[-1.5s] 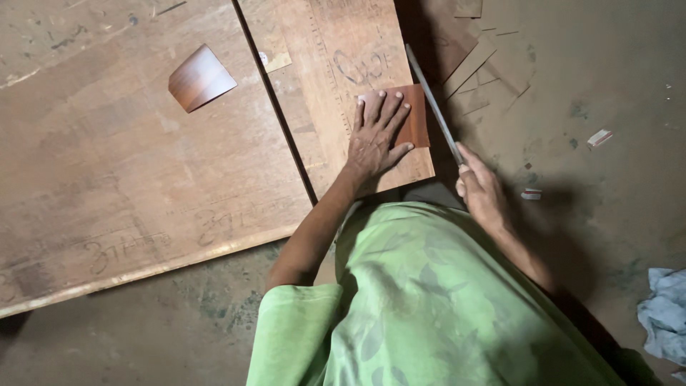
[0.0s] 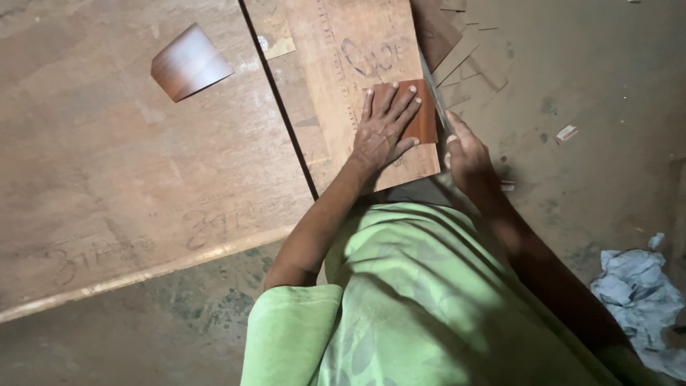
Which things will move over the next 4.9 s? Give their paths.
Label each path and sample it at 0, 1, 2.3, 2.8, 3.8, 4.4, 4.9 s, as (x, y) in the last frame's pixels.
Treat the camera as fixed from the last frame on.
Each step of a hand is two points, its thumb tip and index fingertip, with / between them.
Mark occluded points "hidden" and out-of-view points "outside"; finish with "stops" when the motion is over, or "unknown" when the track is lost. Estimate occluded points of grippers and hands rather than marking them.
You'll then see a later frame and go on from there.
reddish-brown laminate piece with grey back: (409, 114) (413, 113) (412, 109) (414, 106) (421, 113) (425, 121) (426, 123)
long flat metal file: (436, 99) (437, 113) (439, 121) (438, 136) (471, 106) (449, 99) (443, 98)
left hand: (417, 145)/(419, 100) (418, 145)/(420, 100) (419, 140)/(421, 94) (420, 137)/(421, 91) (391, 102)/(385, 111) (416, 148)/(417, 102) (419, 157)/(424, 102)
right hand: (454, 141)/(447, 115) (446, 131)/(440, 113) (453, 148)/(448, 126) (446, 150)/(442, 133) (481, 166)/(480, 144) (467, 166)/(463, 140) (461, 165)/(458, 139)

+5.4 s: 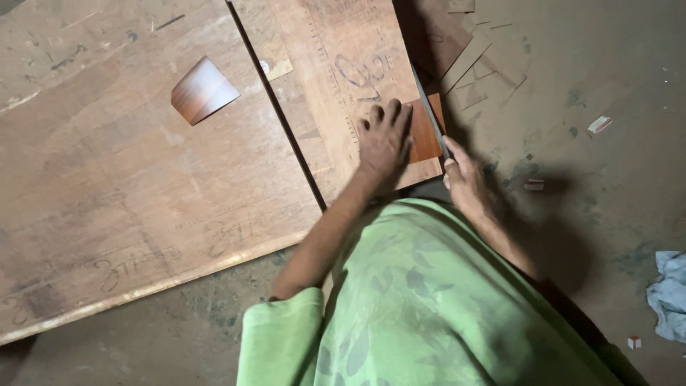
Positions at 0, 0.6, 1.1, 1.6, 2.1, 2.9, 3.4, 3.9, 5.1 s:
long flat metal file: (429, 109) (426, 113) (424, 116) (423, 119) (423, 118) (425, 114) (425, 118) (424, 121) (432, 142)
left hand: (411, 142)/(405, 107) (411, 158)/(407, 117) (410, 164)/(411, 118) (406, 172)/(413, 119) (408, 167)/(414, 120) (420, 166)/(412, 116) (419, 167)/(415, 120) (406, 152)/(411, 121) (410, 147)/(413, 117)
right hand: (449, 162)/(446, 139) (448, 162)/(444, 138) (443, 165)/(440, 141) (443, 166)/(439, 142) (443, 167)/(440, 141) (445, 166)/(442, 140) (443, 165)/(440, 140) (443, 168)/(440, 143) (443, 150)/(437, 129)

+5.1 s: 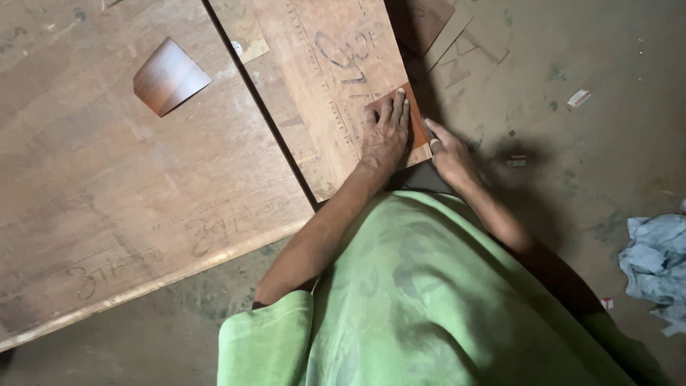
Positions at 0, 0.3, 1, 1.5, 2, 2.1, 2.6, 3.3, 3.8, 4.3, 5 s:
reddish-brown laminate piece with grey back: (405, 122) (406, 124) (409, 129) (401, 124) (407, 121) (405, 119) (402, 123) (401, 128) (399, 126) (362, 122) (372, 114)
long flat metal file: (426, 125) (428, 127) (489, 91) (467, 87) (429, 102) (426, 99) (424, 112) (418, 104) (466, 59) (355, 34) (318, 24)
left hand: (401, 132)/(404, 99) (399, 131)/(403, 101) (418, 108)/(418, 101) (387, 117)/(380, 111) (399, 150)/(410, 110) (396, 136)/(412, 104) (404, 155)/(406, 112) (394, 139)/(404, 110) (395, 148)/(376, 115) (338, 121)/(338, 105) (319, 127)/(334, 122)
right hand: (437, 133)/(431, 112) (447, 162)/(441, 140) (499, 154)/(499, 126) (483, 154)/(481, 125) (454, 162)/(450, 135) (451, 163)/(447, 135) (448, 161)/(442, 134) (445, 163)/(438, 144) (481, 137)/(481, 110) (392, 97)/(389, 72) (387, 130)/(388, 114)

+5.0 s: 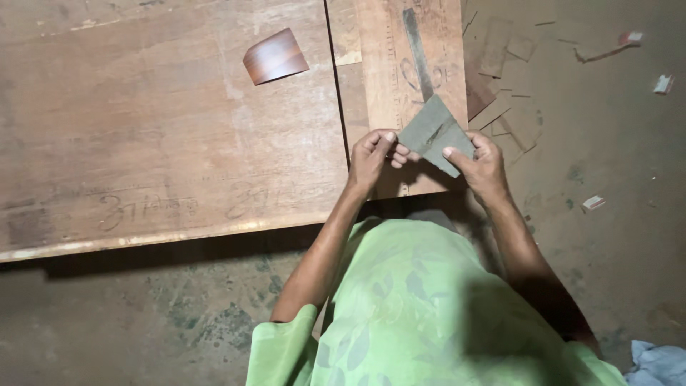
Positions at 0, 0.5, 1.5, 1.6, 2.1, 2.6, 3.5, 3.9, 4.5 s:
reddish-brown laminate piece with grey back: (437, 135) (442, 131) (400, 147) (400, 148) (442, 151) stops
long flat metal file: (418, 58) (418, 58) (424, 67) (426, 74) (502, 119) (505, 117) (502, 107) (486, 120) (473, 133)
left hand: (391, 134)/(402, 136) (397, 142)/(409, 152) (381, 147)/(385, 140) (381, 145)/(386, 136) (445, 154)/(447, 128) (447, 172)/(445, 134) stops
right hand: (447, 150)/(449, 139) (439, 143)/(438, 130) (438, 135)/(451, 114) (446, 135)/(455, 124) (493, 199)/(502, 174) (493, 191)/(499, 169) (496, 183)/(498, 161) (488, 190)/(487, 170) (478, 190)/(472, 170)

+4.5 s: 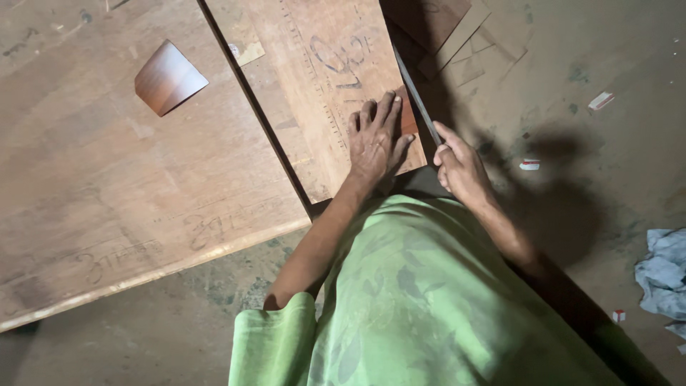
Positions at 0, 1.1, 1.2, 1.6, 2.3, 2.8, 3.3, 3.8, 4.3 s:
long flat metal file: (417, 96) (410, 89) (413, 89) (418, 90) (413, 111) (412, 101) (414, 108) (417, 116) (420, 133)
right hand: (443, 153)/(436, 126) (434, 131)/(425, 111) (438, 141)/(429, 121) (439, 145)/(433, 125) (422, 121)/(414, 111) (428, 128)/(421, 112) (429, 135)/(419, 117) (434, 144)/(425, 127) (429, 145)/(422, 129)

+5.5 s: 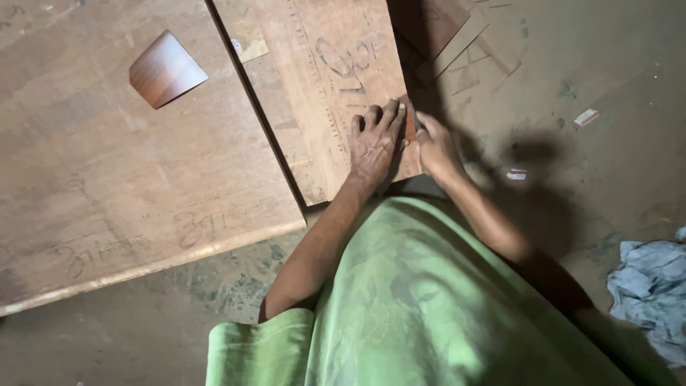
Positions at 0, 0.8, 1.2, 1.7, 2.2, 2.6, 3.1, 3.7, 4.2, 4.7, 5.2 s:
reddish-brown laminate piece with grey back: (401, 123) (400, 120) (400, 118) (401, 114) (408, 120) (399, 113) (402, 122) (405, 125) (416, 156) (417, 145) (410, 136)
long flat metal file: (414, 116) (412, 109) (416, 113) (420, 133) (465, 100) (464, 109) (455, 113) (461, 99) (475, 8) (438, 26) (392, 78)
left hand: (404, 147)/(400, 106) (405, 141)/(401, 100) (405, 140)/(399, 99) (405, 138)/(402, 97) (413, 137)/(397, 99) (421, 131)/(379, 86) (414, 132)/(395, 84) (409, 135)/(410, 88) (377, 140)/(438, 110) (407, 132)/(425, 124) (394, 128)/(409, 124)
right hand: (429, 120)/(419, 104) (416, 109)/(407, 95) (428, 133)/(420, 116) (424, 143)/(418, 128) (476, 158)/(474, 134) (472, 160)/(474, 139) (465, 163)/(465, 143) (468, 161)/(472, 137) (496, 148)/(500, 121) (485, 161)/(487, 140) (486, 166)/(476, 151)

